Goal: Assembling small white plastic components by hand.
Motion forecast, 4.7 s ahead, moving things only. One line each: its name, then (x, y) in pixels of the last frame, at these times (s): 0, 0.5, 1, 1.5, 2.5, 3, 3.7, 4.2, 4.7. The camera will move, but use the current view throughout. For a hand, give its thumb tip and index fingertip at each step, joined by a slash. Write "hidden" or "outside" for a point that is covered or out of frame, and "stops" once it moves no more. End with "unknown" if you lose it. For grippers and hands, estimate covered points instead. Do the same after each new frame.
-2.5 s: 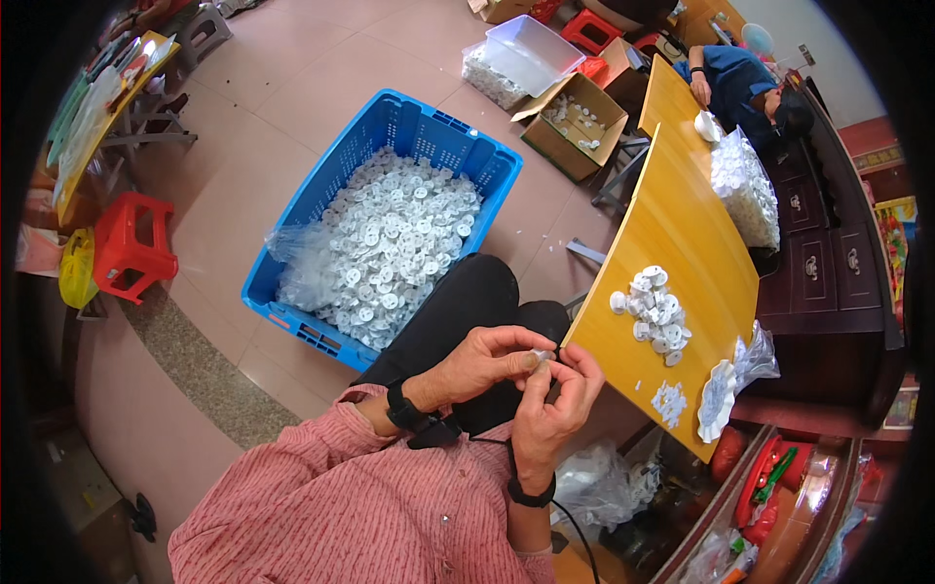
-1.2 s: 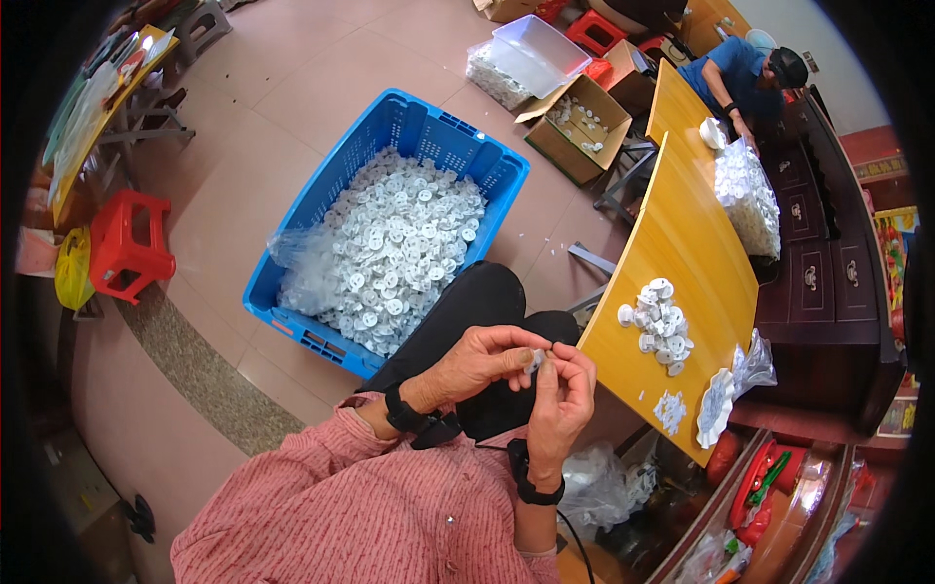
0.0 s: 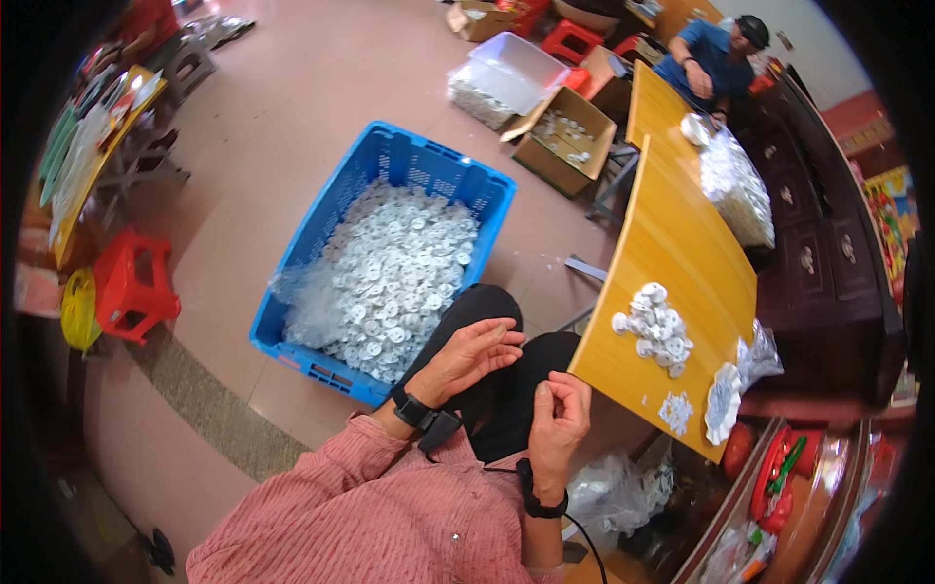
white plastic disc: (663, 359) (663, 359) (663, 359) (663, 359) (659, 356) (632, 381) (591, 388) stops
left hand: (496, 327)/(512, 322) (512, 354)/(526, 347) (512, 355)/(525, 349) (510, 354)/(523, 348) (510, 354)/(522, 346) (520, 364)/(533, 357) (570, 387)/(583, 375) (568, 380)/(585, 373) (569, 391)/(582, 375)
right hand: (544, 387)/(548, 387) (603, 410)/(610, 407) (624, 418)/(641, 400) (622, 414)/(633, 405) (650, 367)/(652, 365) (626, 398)/(626, 399) (589, 409)/(591, 408) stops

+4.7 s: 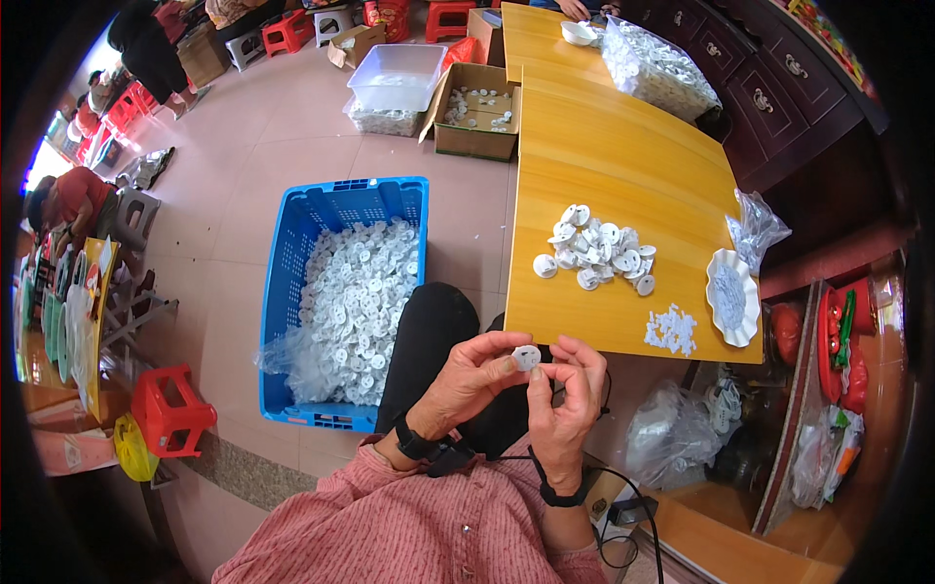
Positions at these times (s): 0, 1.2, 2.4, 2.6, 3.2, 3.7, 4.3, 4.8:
white plastic disc: (526, 356) (525, 359) (527, 365) (525, 364) (395, 277) hidden hidden hidden
white plastic disc: (644, 285) (644, 285) (644, 285) (644, 285) (644, 285) (644, 285) (644, 285) (623, 287)
left hand: (510, 360)/(524, 337) (519, 367)/(525, 344) (523, 376)/(527, 354) (523, 378)/(525, 352) (380, 283)/(406, 268) (448, 315)/(456, 310) (442, 322)/(448, 314) (440, 324)/(445, 316)
right hand: (536, 372)/(545, 371) (532, 375)/(541, 373) (534, 378)/(541, 379) (532, 375)/(540, 376) (535, 374)/(539, 376) (535, 377)/(539, 376) (624, 347)/(637, 326) (614, 314)/(626, 287)

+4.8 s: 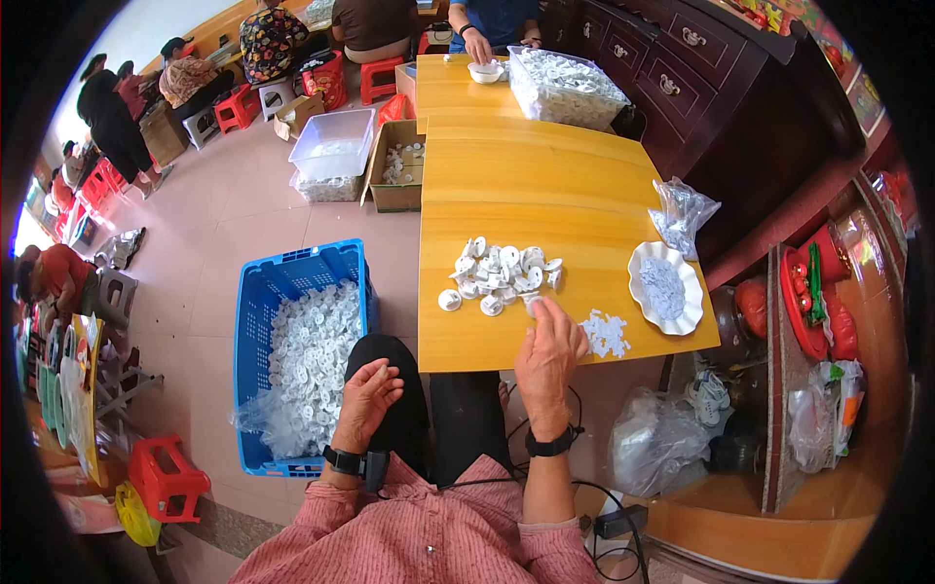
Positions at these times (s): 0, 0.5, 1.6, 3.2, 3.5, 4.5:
white plastic disc: (533, 304) (503, 325) (493, 333) (473, 348) stops
left hand: (380, 369)/(385, 361) (380, 368)/(383, 360) (388, 389)/(392, 380) stops
right hand: (534, 332)/(540, 304) (515, 345)/(518, 329) (512, 355)/(514, 328) (563, 375)/(563, 352) (575, 364)/(576, 341) (568, 374)/(565, 355)

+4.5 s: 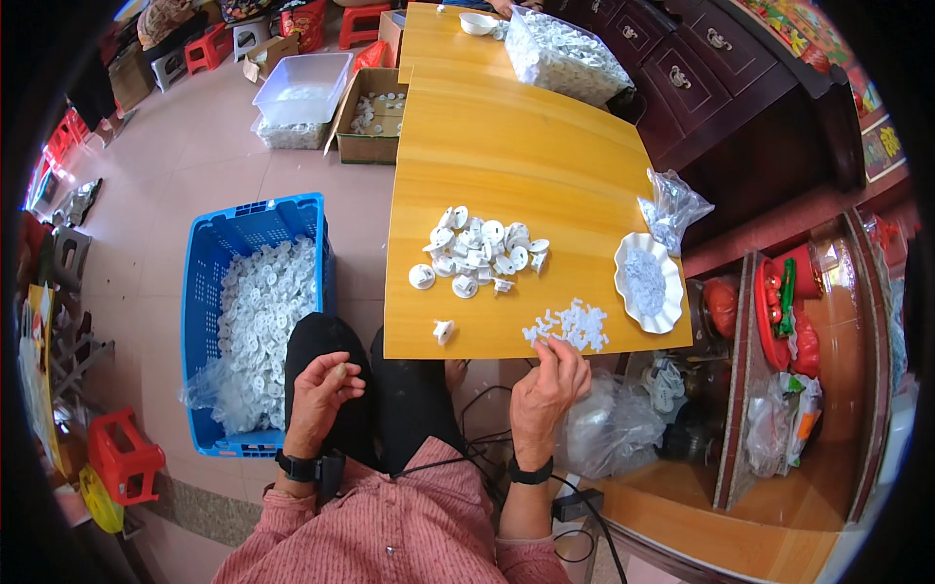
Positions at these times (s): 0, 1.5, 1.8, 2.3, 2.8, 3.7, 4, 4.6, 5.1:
right hand: (542, 363)/(540, 344) (552, 367)/(548, 348) (539, 366)/(535, 346) (550, 361)/(550, 338) (556, 356)/(554, 327) (569, 367)/(570, 349) (563, 367)/(563, 346) (550, 368)/(556, 358) (537, 366)/(543, 348)

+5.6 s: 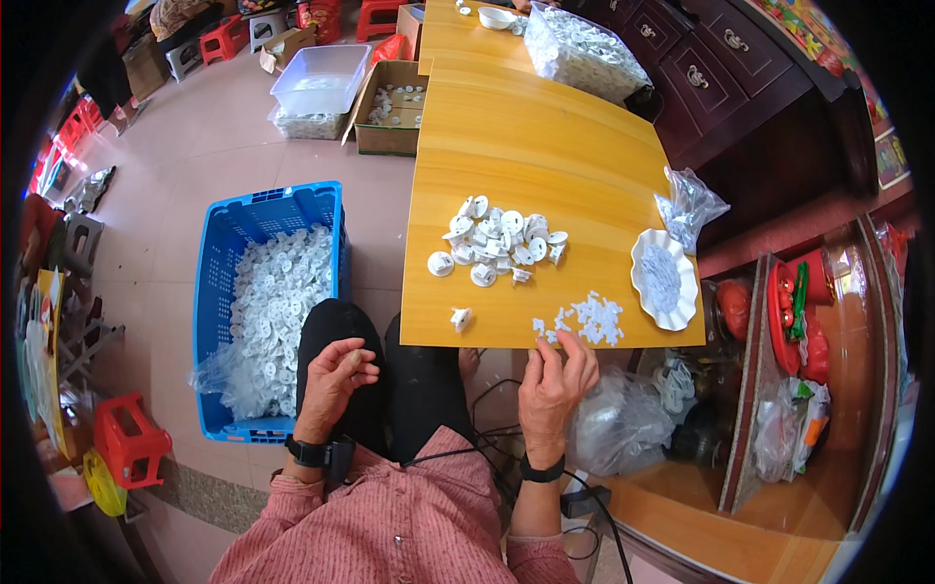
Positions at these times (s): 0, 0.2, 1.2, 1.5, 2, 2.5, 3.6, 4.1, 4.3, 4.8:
white plastic disc: (462, 318) (462, 318) (462, 318) (462, 318) (462, 318) (461, 319) (444, 344) (438, 347) stops
tiny white plastic pin: (539, 337) (537, 340) (532, 354) (507, 363) (494, 365) (481, 366) hidden hidden hidden hidden
right hand: (537, 356)/(543, 344) (535, 353)/(542, 347) (537, 363)/(534, 354) (515, 369)/(515, 363) (484, 373)/(487, 369) (488, 370)/(494, 370) (463, 357)/(469, 354) (457, 357)/(465, 352) (457, 359)/(461, 356) (447, 364)/(453, 359)

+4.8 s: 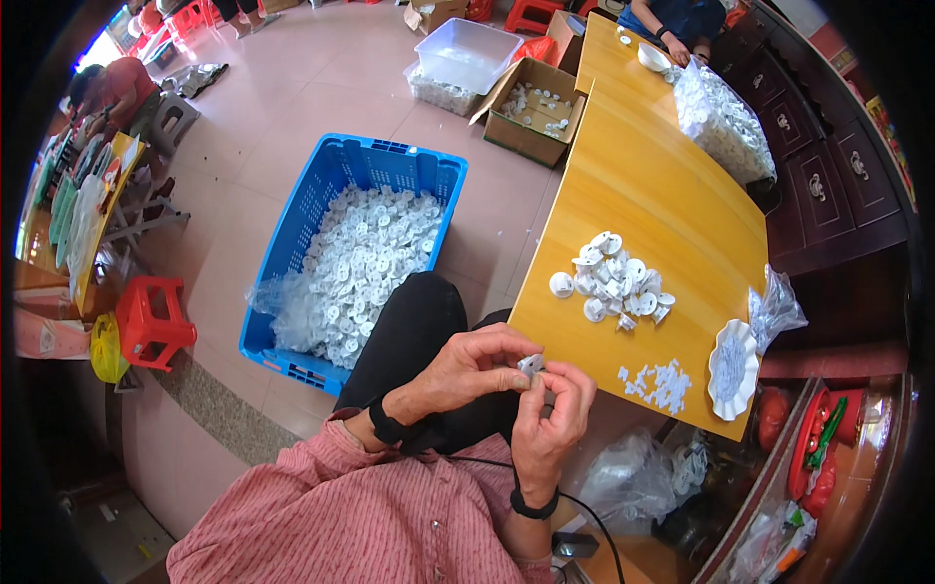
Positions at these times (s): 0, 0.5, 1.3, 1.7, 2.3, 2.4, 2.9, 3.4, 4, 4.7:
white plastic disc: (530, 365) (519, 363) (509, 364) (445, 267) hidden hidden hidden hidden hidden hidden
left hand: (523, 382)/(539, 352) (514, 375)/(530, 350) (505, 377)/(522, 353) (438, 276)/(441, 256) (468, 301)/(459, 285) (477, 299)/(468, 280) (559, 302)/(574, 273) (549, 313)/(556, 306) stops
right hand: (536, 380)/(545, 379) (525, 377)/(533, 380) (521, 374)/(523, 374) (542, 371)/(546, 371) (574, 354)/(577, 354) (575, 350)/(578, 352) (563, 348)/(567, 350) (594, 387)/(597, 385) (615, 401)/(629, 392) (605, 401)/(619, 390)

